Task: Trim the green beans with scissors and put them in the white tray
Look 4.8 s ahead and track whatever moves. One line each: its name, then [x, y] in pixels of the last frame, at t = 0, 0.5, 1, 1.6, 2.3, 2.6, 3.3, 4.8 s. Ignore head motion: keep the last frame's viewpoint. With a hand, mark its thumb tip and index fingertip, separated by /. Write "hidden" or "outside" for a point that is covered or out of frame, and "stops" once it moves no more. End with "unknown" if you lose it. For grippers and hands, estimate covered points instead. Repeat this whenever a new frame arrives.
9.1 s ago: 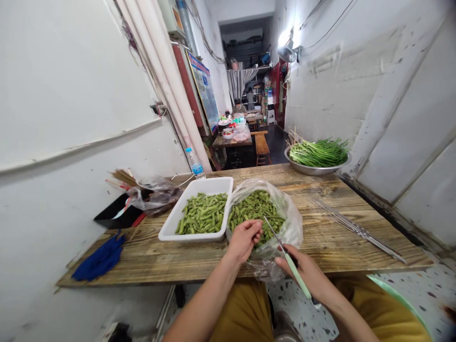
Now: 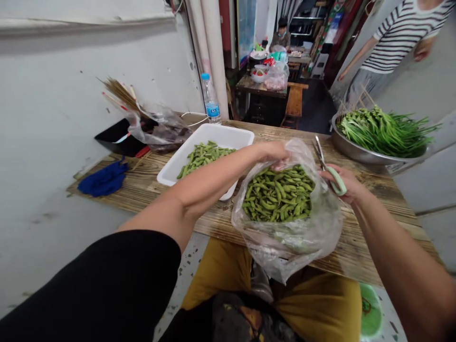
green-handled scissors: hidden [348, 187] [327, 185] [348, 180] [332, 226] [370, 251] outside [311, 259]
clear plastic bag of green beans: [285, 204] [285, 212] [281, 210] [283, 207] [293, 203] [293, 210] [290, 208] [295, 213]
left hand: [293, 160]/[289, 166] [288, 164]/[303, 146] [299, 166]/[310, 164] [298, 157]/[298, 171] [278, 274]/[294, 265] [266, 229]/[267, 236] [248, 210]/[253, 216] [293, 232]/[291, 223]

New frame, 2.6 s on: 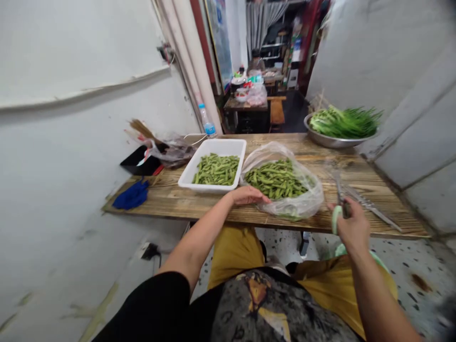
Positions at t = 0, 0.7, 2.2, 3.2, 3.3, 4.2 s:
green-handled scissors: [339, 201] [357, 270] [299, 212] [299, 213] [307, 212] [303, 218]
green bean pod: hidden hidden hidden hidden [262, 186] [279, 201]
left hand: [265, 200]/[267, 207] [250, 191]/[255, 196] [282, 194]/[281, 192] [273, 190]/[274, 193] [269, 187]/[269, 187] [285, 197]/[283, 202]
right hand: [333, 206]/[342, 199] [345, 268]/[354, 259] [294, 215]/[294, 211] [296, 214]/[295, 208] [300, 215]/[301, 207] [296, 221]/[297, 212]

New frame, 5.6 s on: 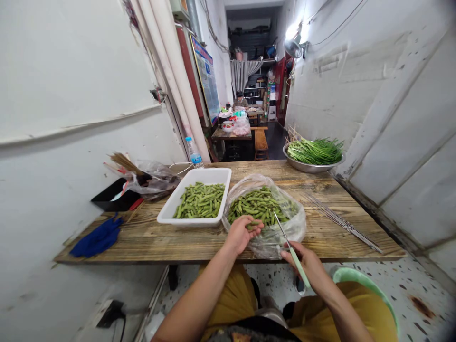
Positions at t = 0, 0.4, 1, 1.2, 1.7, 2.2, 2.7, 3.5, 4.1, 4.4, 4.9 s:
green-handled scissors: [291, 248] [291, 249] [292, 248] [287, 244] [283, 245] [283, 244] [282, 251] [291, 247] [288, 250] stops
green bean pod: hidden hidden [253, 214] [256, 220] [257, 225] [255, 222] [249, 214] hidden hidden hidden hidden
right hand: [282, 252]/[281, 248] [283, 254]/[282, 247] [283, 251]/[288, 237] [282, 255]/[286, 235] [279, 253]/[283, 236] [280, 251]/[281, 242] [276, 254]/[272, 256] [284, 250]/[280, 248] [279, 256]/[279, 251] [278, 249]/[278, 249] [280, 253]/[281, 253]

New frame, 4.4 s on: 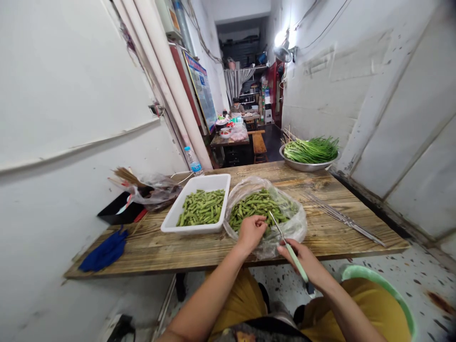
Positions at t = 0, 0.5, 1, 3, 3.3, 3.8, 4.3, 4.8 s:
green-handled scissors: [287, 245] [288, 249] [284, 247] [285, 246] [281, 244] [293, 251] [286, 244] [276, 234]
green bean pod: [263, 222] [263, 224] [265, 230] [260, 223] [257, 225] [244, 219] hidden hidden
left hand: [265, 224]/[267, 220] [267, 223]/[269, 220] [271, 224]/[268, 226] [266, 218]/[266, 225] [265, 224]/[265, 228] [249, 217]/[249, 217] [252, 219]/[254, 217] [252, 212]/[253, 216]
right hand: [278, 249]/[279, 249] [281, 253]/[282, 252] [278, 253]/[280, 255] [277, 251]/[276, 247] [273, 251]/[272, 246] [284, 255]/[283, 249] [277, 250]/[279, 243] [270, 239]/[269, 231]

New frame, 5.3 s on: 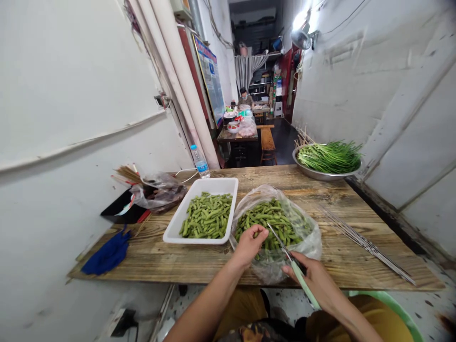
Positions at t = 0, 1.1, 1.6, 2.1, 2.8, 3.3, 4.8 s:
green-handled scissors: [292, 261] [299, 260] [299, 260] [296, 268] [316, 270] [300, 251] [292, 256]
green bean pod: [259, 234] [266, 230] [271, 236] [271, 244] hidden hidden hidden
left hand: [270, 232]/[267, 236] [273, 230]/[270, 227] [276, 233]/[277, 237] [277, 242]/[276, 249] [269, 220]/[271, 218] [276, 224]/[277, 228] [274, 233]/[270, 230]
right hand: [285, 267]/[282, 256] [292, 264]/[289, 256] [292, 267]/[289, 251] [291, 273]/[285, 263] [308, 277]/[308, 254] [293, 256]/[291, 238] [284, 259]/[282, 260]

